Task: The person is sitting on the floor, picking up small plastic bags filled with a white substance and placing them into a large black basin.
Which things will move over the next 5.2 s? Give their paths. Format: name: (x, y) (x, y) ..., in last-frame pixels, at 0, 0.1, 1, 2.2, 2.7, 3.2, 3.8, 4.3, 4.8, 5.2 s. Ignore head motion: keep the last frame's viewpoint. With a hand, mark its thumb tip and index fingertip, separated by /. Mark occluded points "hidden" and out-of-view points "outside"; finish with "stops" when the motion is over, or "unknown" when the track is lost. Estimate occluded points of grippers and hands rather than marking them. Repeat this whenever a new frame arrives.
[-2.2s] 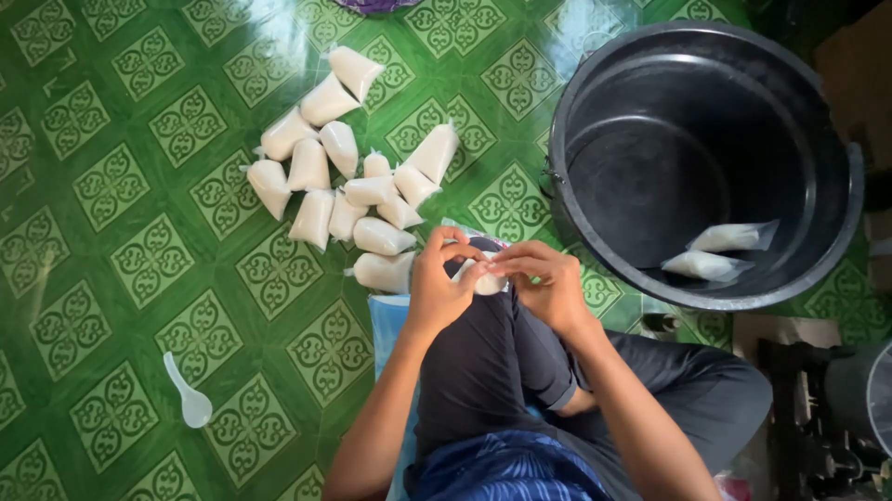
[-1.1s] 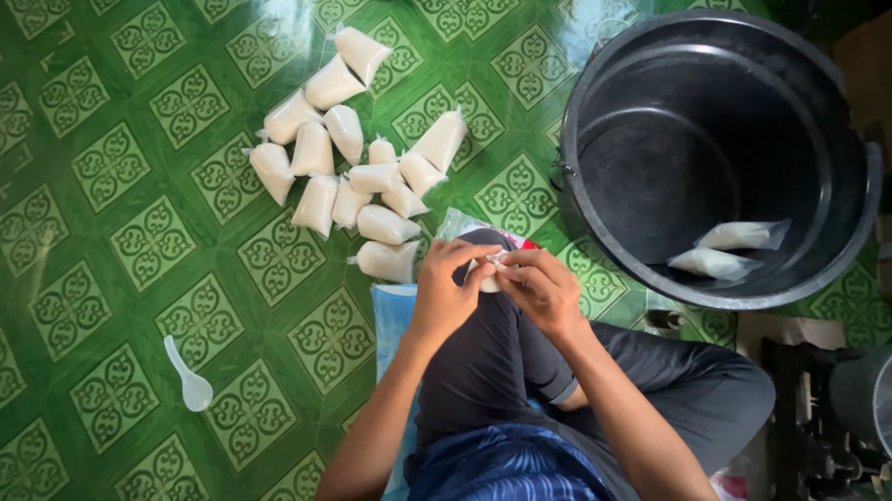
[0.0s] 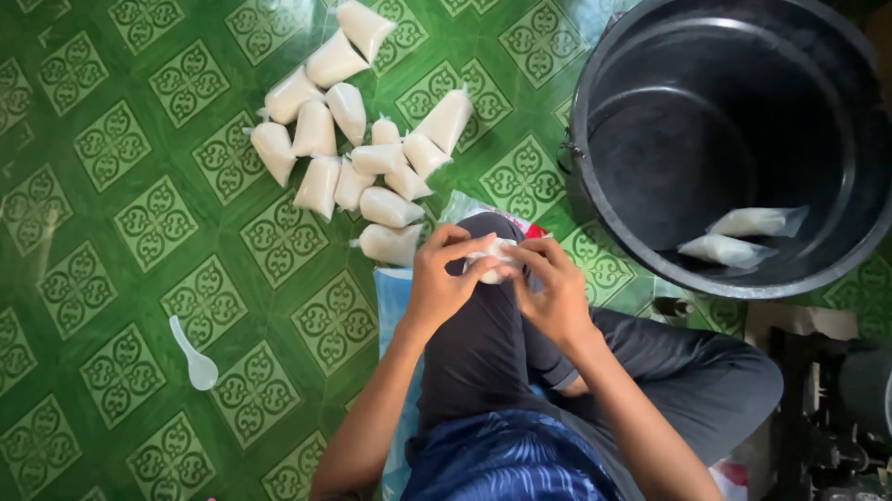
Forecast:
small plastic bag of white powder: (492, 262) (494, 263) (493, 271) (486, 264) (489, 264) (486, 259) (481, 259) (484, 258) (483, 254) (476, 253)
left hand: (500, 258)/(493, 236) (496, 258)/(492, 243) (496, 253)/(488, 261) (504, 247)/(485, 206) (503, 250)/(474, 197) (489, 249)/(465, 195) (480, 246)/(459, 219) (482, 249)/(487, 233) (490, 235)/(477, 242) (470, 233)/(468, 229)
right hand: (510, 261)/(503, 248) (515, 260)/(511, 259) (503, 239)/(515, 245) (493, 245)/(497, 236) (490, 249)/(492, 248) (498, 242)/(495, 245) (493, 250)/(495, 258) (494, 256)/(502, 256) (503, 243)/(503, 250) (495, 254)/(500, 259)

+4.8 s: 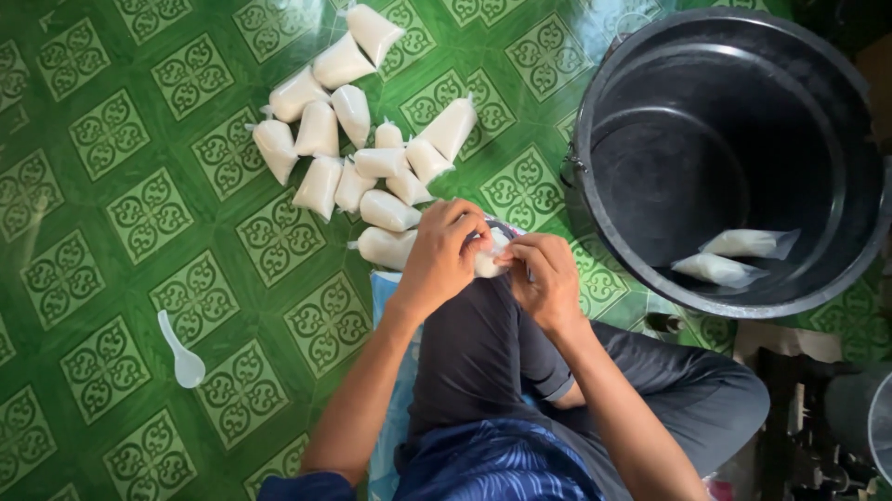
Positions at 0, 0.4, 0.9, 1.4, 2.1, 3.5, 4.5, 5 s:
small plastic bag of white powder: (489, 255) (483, 253) (482, 262) (415, 221) (336, 153) stops
small plastic bag of white powder: (716, 270) (716, 270) (716, 270) (716, 270) (716, 270) (683, 296) (663, 367) (635, 364)
left hand: (496, 236)/(483, 243) (476, 233)/(474, 229) (448, 250)/(470, 255) (384, 221)/(410, 217) (463, 276)/(440, 248) (424, 285)/(407, 258) (686, 447)/(717, 367) (662, 442)/(665, 365)
right hand: (509, 245)/(509, 252) (500, 256)/(506, 261) (570, 273)/(553, 275) (609, 369)/(599, 366) (581, 338)/(570, 336) (719, 286)/(714, 295) (775, 375)/(758, 373) (720, 414)/(697, 360)

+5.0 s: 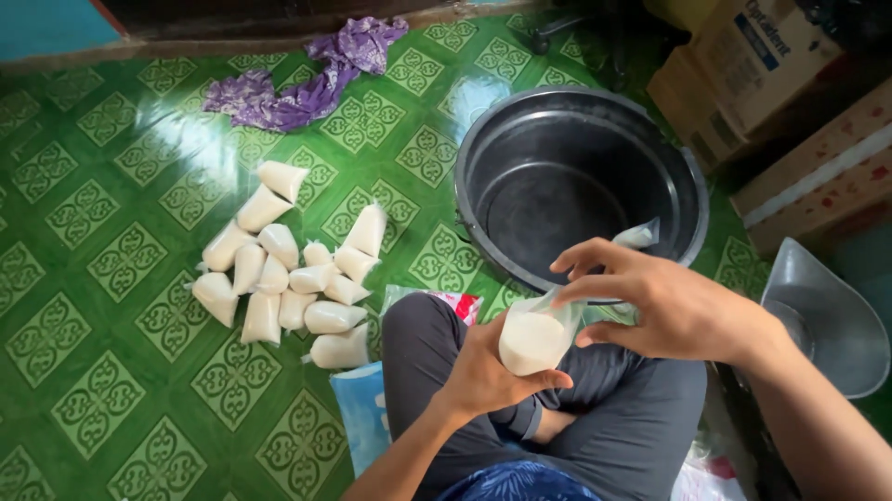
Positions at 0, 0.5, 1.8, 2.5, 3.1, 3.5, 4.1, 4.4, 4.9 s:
small plastic bag of white powder: (534, 338) (547, 342) (616, 418) (642, 341) (629, 341) (617, 343) (595, 338) (574, 343) (574, 413)
left hand: (566, 386)/(547, 325) (564, 364)/(559, 331) (616, 456)/(619, 424) (680, 363)/(672, 330) (668, 380)/(673, 290) (646, 373)/(644, 335) (614, 366)/(605, 342) (595, 374)/(586, 351) (584, 445)/(578, 415)
right hand: (594, 344)/(559, 308) (608, 339)/(591, 324) (617, 386)/(683, 383) (671, 392)/(626, 329) (626, 362)/(593, 350) (607, 335)/(591, 312) (653, 302)/(638, 292) (566, 307)/(610, 322) (575, 387)/(630, 375)

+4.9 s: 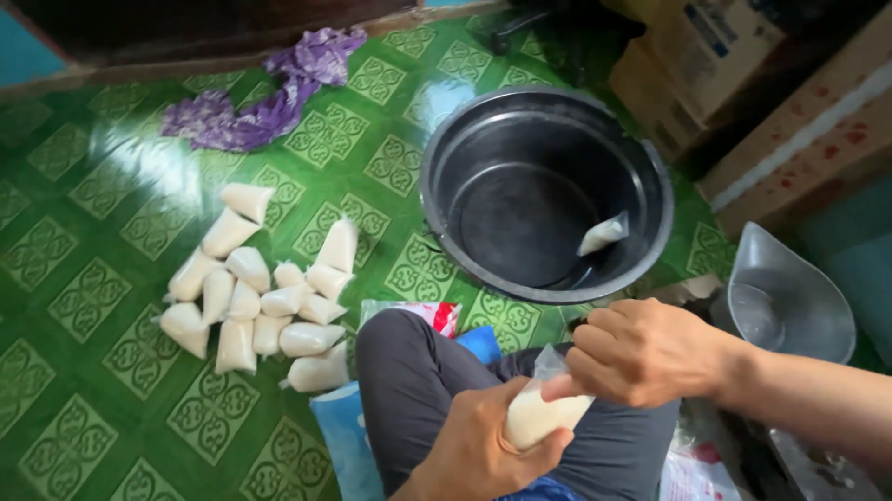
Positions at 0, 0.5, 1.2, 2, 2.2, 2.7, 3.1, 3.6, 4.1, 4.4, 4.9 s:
small plastic bag of white powder: (545, 409) (411, 348) (382, 336) (391, 340) (406, 326) (408, 326) (409, 338) (418, 357) (431, 382) (420, 345) (454, 368)
left hand: (559, 440)/(552, 410) (422, 357)/(419, 338) (372, 330)/(367, 333) (394, 338)/(386, 322) (404, 333)/(392, 322) (396, 321)/(387, 322) (379, 329)/(384, 340) (383, 351)/(389, 355) (399, 365)/(398, 366) (386, 337)/(387, 352) (429, 379)/(424, 369)
right hand: (546, 382)/(598, 366) (412, 351)/(426, 341) (411, 322)/(405, 318) (395, 329)/(393, 324) (417, 320)/(412, 312) (409, 352)/(414, 328) (423, 327)/(429, 332) (418, 340)/(433, 331) (435, 367)/(461, 357) (452, 326)/(450, 334) (476, 357)/(484, 353)

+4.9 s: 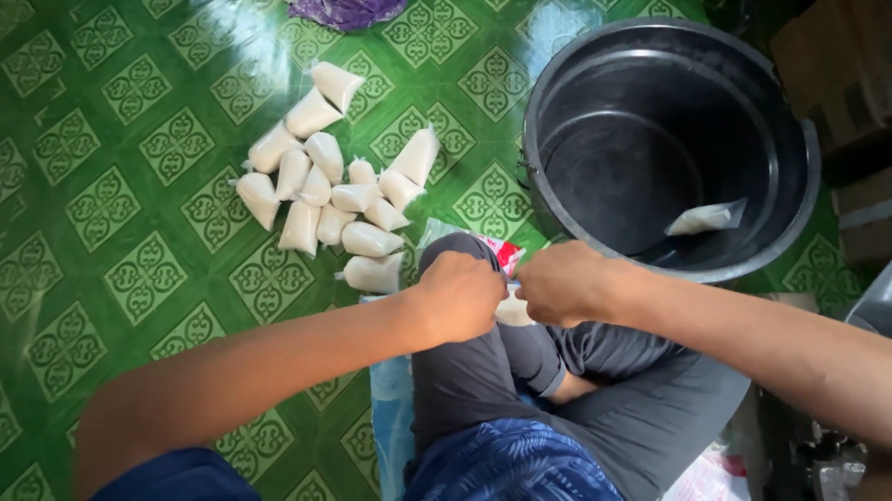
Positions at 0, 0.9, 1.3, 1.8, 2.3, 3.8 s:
small plastic bag of white powder: (513, 308) (517, 301) (527, 285) (587, 334) (735, 457) (621, 244)
left hand: (486, 311)/(482, 299) (510, 290)/(524, 315) (536, 278)/(512, 301) (634, 275)/(627, 276) (771, 411)/(717, 413) (584, 268)/(568, 277)
right hand: (537, 303)/(547, 301) (533, 291)/(534, 315) (531, 290)/(528, 291) (593, 321)/(589, 283) (621, 300)/(621, 291) (554, 282)/(556, 296)

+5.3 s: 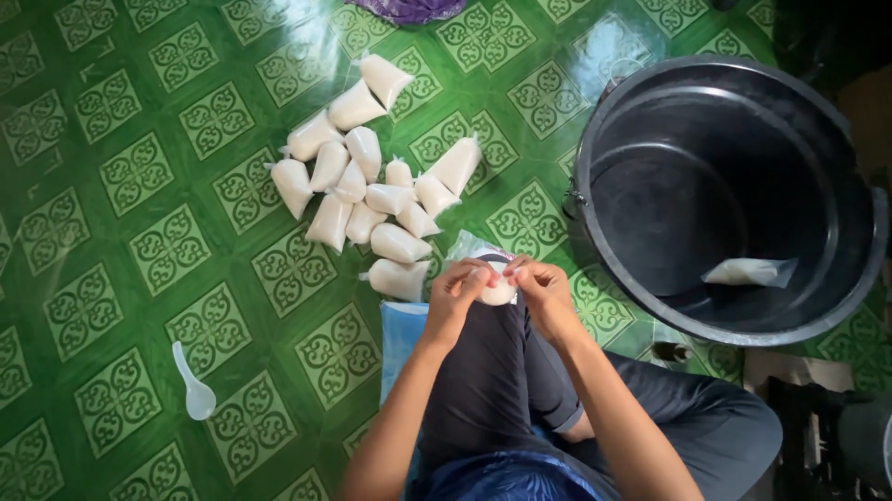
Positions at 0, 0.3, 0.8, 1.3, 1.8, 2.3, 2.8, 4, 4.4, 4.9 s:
left hand: (490, 272)/(493, 289) (488, 282)/(500, 275) (500, 281)/(497, 278) (501, 287)/(485, 276) (492, 280)/(475, 268) (497, 283)/(486, 285) (500, 280)/(492, 280) (486, 270)/(479, 285) (493, 278)/(490, 282) (504, 283)/(486, 267)
right hand: (516, 268)/(510, 285) (504, 279)/(501, 270) (499, 274)/(499, 266) (500, 276)/(501, 270) (508, 277)/(498, 286) (503, 292)/(504, 293) (503, 286)/(503, 288) (505, 276)/(503, 278) (500, 274)/(501, 271) (501, 278)/(514, 274)

